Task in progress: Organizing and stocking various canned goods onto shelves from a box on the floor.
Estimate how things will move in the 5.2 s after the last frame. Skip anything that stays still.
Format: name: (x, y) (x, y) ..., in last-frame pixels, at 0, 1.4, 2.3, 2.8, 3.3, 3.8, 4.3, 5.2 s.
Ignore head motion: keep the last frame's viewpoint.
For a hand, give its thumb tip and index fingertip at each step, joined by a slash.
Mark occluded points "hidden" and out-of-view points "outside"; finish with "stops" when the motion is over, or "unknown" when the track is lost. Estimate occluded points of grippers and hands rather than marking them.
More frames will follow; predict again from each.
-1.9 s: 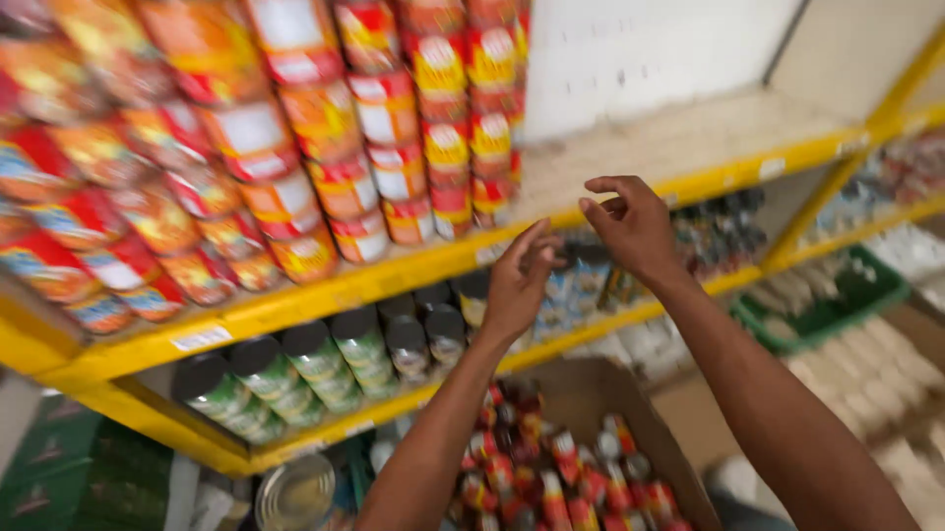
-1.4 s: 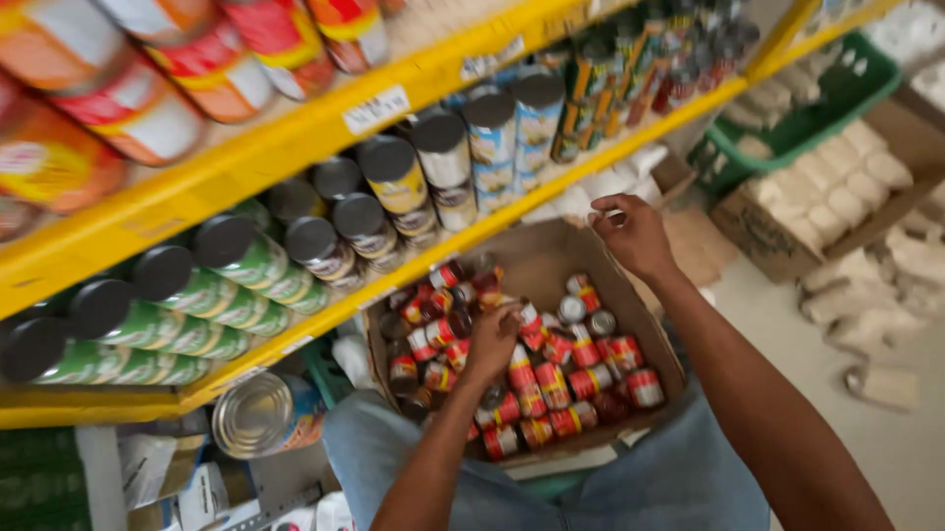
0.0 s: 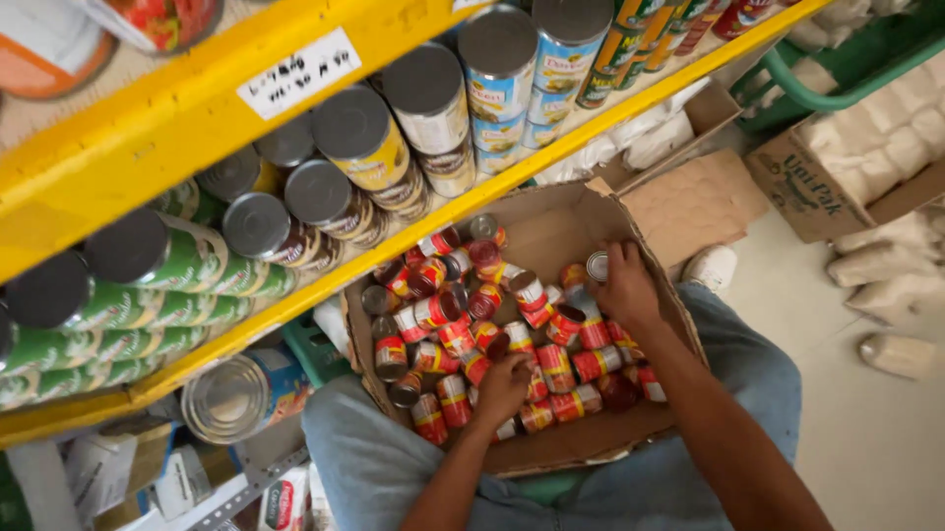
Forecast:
red and yellow CDO Karne Norte can: hidden (516, 375) (532, 356) (557, 222) outside outside stops
left hand: (527, 365)/(531, 359) (492, 353)/(517, 345) (497, 351)/(520, 333) (464, 242)/(525, 247) (404, 51)/outside (392, 8)/outside (469, 133)/(318, 9) (530, 381)/(536, 370)
right hand: (590, 282)/(603, 243) (551, 371)/(539, 353) (537, 380)/(539, 330) (519, 305)/(557, 154) outside outside (415, 55)/outside (544, 362)/(546, 333)

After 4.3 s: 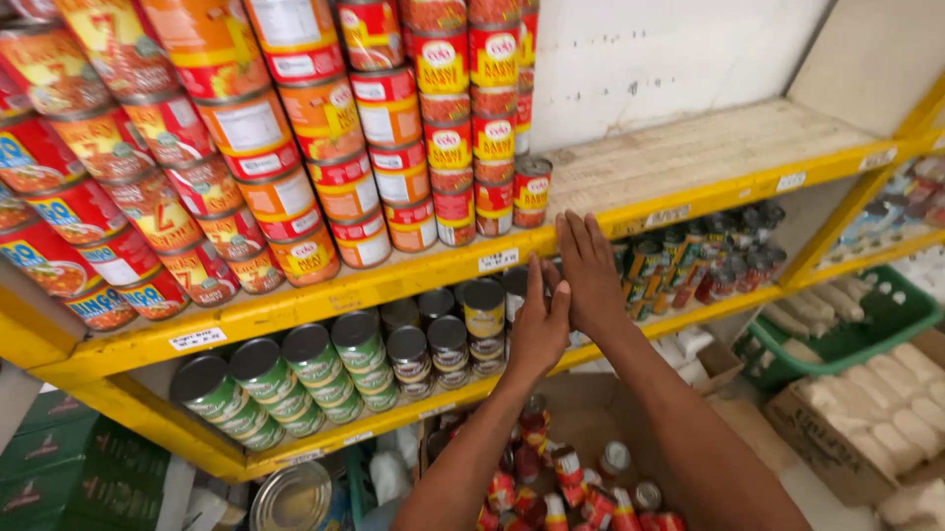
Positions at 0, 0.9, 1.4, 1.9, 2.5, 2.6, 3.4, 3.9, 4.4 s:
red and yellow CDO Karne Norte can: hidden hidden hidden outside (583, 496) (582, 481) (597, 216) (544, 148) (536, 152)
left hand: (569, 284)/(528, 246) outside (505, 528)/(505, 527) outside (558, 509)/(581, 524) (559, 500)/(583, 512) (567, 280)/(573, 246) (544, 222)/(545, 198) (541, 233)/(539, 207)
right hand: (548, 264)/(563, 218) outside/(590, 504) outside/(582, 526) outside/(557, 509) (571, 517)/(575, 499) (570, 505)/(574, 486) (577, 245)/(591, 220) (537, 179)/(548, 157) (537, 204)/(547, 189)

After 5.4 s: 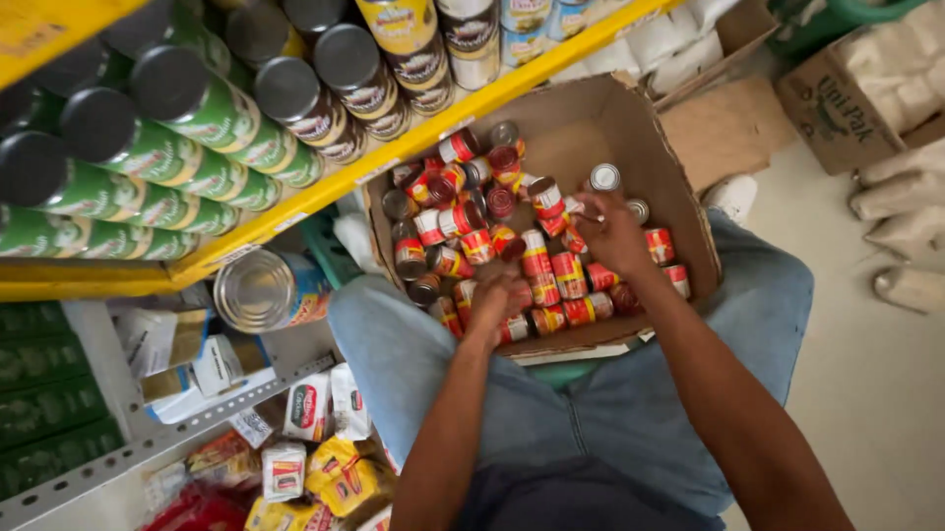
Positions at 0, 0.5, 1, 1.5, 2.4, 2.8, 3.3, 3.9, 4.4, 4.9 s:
red and yellow CDO Karne Norte can: (534, 254) (529, 263) (530, 263) (522, 262) (528, 189) outside hidden hidden hidden hidden
left hand: (512, 270)/(520, 263) (496, 273)/(499, 274) (517, 270)/(508, 265) (494, 253)/(520, 265) (489, 184)/(530, 182) outside unknown
right hand: (577, 219)/(577, 199) (521, 282)/(540, 267) (524, 285)/(526, 255) (535, 274)/(544, 233) (527, 225)/(531, 180) (528, 12)/outside unknown

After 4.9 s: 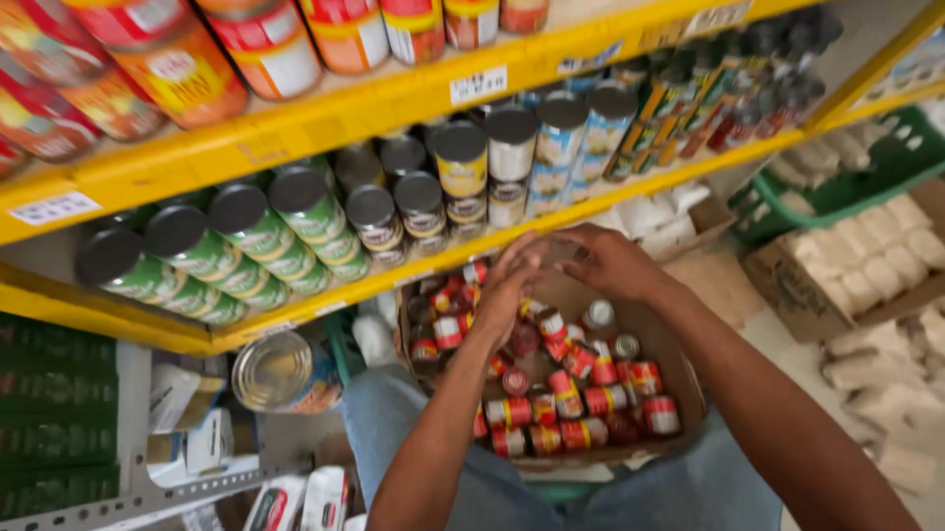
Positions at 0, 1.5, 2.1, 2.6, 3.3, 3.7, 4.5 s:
red and yellow CDO Karne Norte can: hidden (571, 372) (563, 360) (572, 312) outside outside outside
left hand: (536, 261)/(534, 234) (522, 387)/(527, 393) (544, 380)/(560, 387) (547, 325)/(578, 338) (612, 46)/outside outside outside
right hand: (561, 269)/(554, 235) (563, 392)/(574, 391) (568, 370)/(562, 352) (571, 331)/(572, 304) outside outside outside

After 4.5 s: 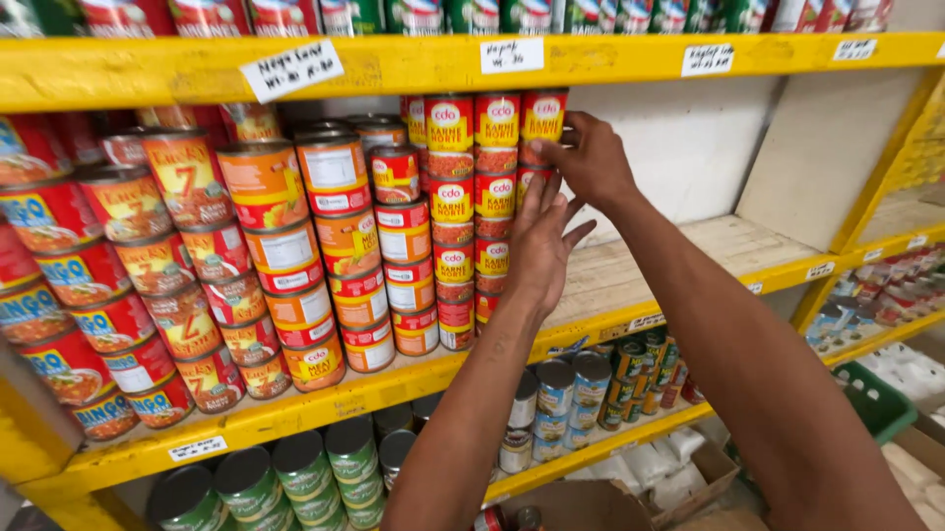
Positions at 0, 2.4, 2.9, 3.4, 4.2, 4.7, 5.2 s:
right hand: (537, 145)/(548, 124) outside outside outside outside outside outside

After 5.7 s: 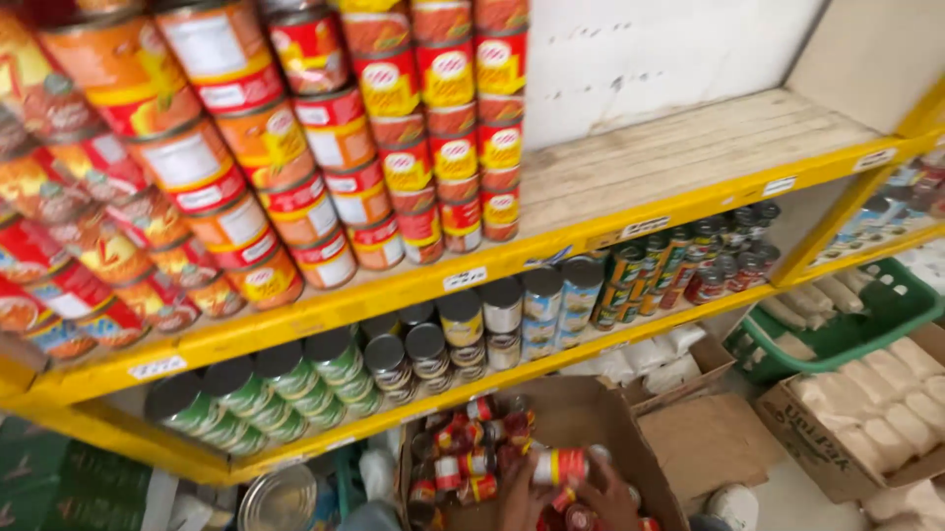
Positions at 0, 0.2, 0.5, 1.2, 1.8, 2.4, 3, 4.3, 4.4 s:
red and yellow CDO Karne Norte can: (561, 468) (577, 375) (592, 168) (508, 145) hidden hidden hidden hidden hidden
left hand: (531, 463)/(538, 459) (543, 371)/(558, 362) (577, 202)/(571, 180) (521, 151)/(514, 150) (520, 156)/(521, 156) (605, 226)/(601, 186) (460, 497)/(443, 465) outside outside
right hand: (576, 478)/(586, 450) (583, 390)/(605, 350) (577, 184)/(601, 143) (509, 161)/(511, 147) (524, 166)/(516, 153) (594, 210)/(594, 178) (668, 473)/(684, 455) (677, 473)/(678, 456) (682, 469)/(679, 448)

